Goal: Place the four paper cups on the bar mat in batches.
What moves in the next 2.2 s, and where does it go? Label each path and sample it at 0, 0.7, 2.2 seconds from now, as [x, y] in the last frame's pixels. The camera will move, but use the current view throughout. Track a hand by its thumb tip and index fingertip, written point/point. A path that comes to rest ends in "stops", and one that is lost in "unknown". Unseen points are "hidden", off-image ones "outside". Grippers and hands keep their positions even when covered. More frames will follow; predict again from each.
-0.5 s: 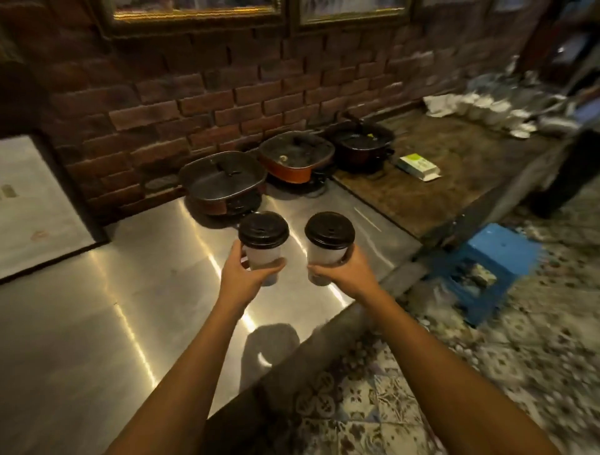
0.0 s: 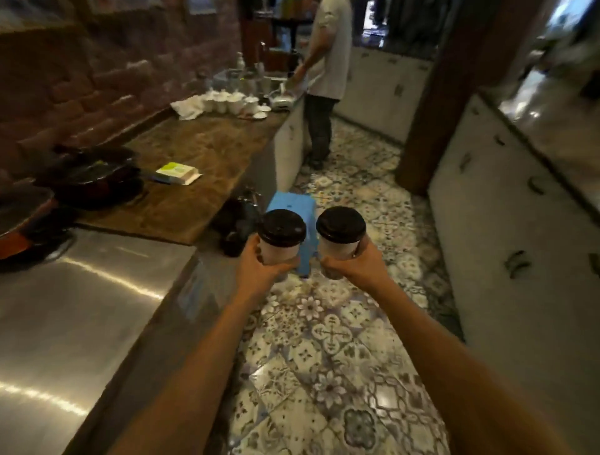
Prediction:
white paper cup with black lid: [280, 241] outside outside
white paper cup with black lid: [339, 239] outside outside
left hand: [298, 263]/[274, 234] outside outside
right hand: [324, 263]/[342, 230] outside outside

